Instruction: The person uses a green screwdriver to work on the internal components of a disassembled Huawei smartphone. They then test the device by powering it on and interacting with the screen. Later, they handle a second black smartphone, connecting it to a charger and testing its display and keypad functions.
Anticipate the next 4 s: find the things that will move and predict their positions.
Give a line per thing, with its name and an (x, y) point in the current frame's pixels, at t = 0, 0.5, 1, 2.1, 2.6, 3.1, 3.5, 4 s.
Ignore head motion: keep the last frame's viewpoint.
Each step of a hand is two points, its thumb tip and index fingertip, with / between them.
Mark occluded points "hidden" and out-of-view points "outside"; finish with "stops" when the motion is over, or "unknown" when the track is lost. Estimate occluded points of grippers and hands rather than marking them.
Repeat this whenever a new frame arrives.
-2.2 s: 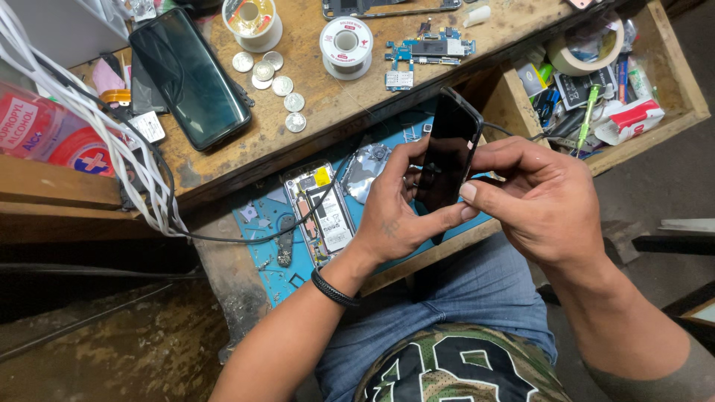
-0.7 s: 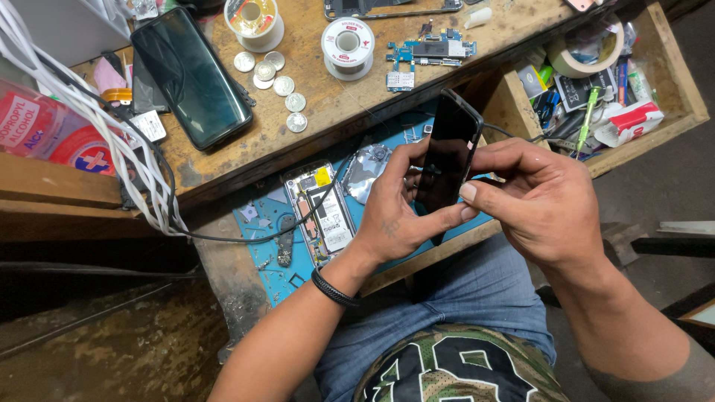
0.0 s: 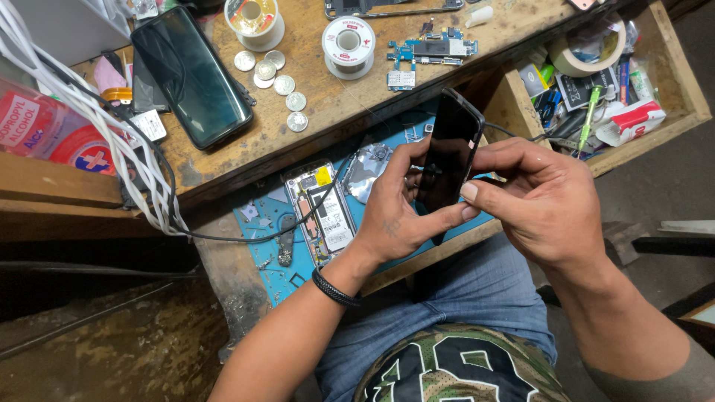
black Oppo smartphone: (450, 160) (450, 160) (466, 159) (477, 164) (477, 158) (469, 169) stops
left hand: (468, 215)/(443, 145) (467, 215)/(443, 146) (457, 194)/(437, 147) (454, 193)/(454, 173) (452, 183)/(453, 158) (455, 188)/(450, 168) (456, 195)/(448, 168) (458, 194)/(458, 170)
right hand: (474, 190)/(473, 164) (473, 190)/(472, 164) (494, 179)/(493, 145) (502, 189)/(496, 155) (485, 198)/(481, 171) (480, 216)/(477, 180) stops

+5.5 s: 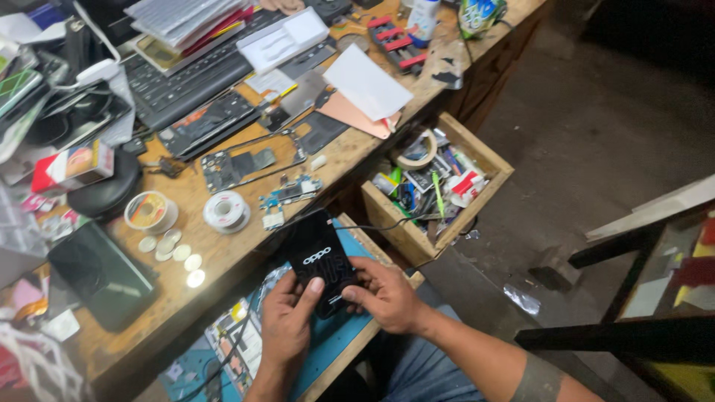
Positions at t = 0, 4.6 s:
left hand: (318, 284)/(321, 264) (414, 278)/(411, 271)

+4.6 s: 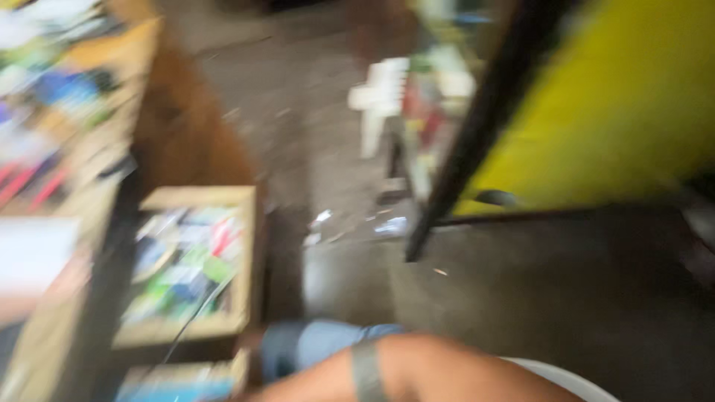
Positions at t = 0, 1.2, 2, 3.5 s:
left hand: (228, 356)/(224, 351) outside outside outside

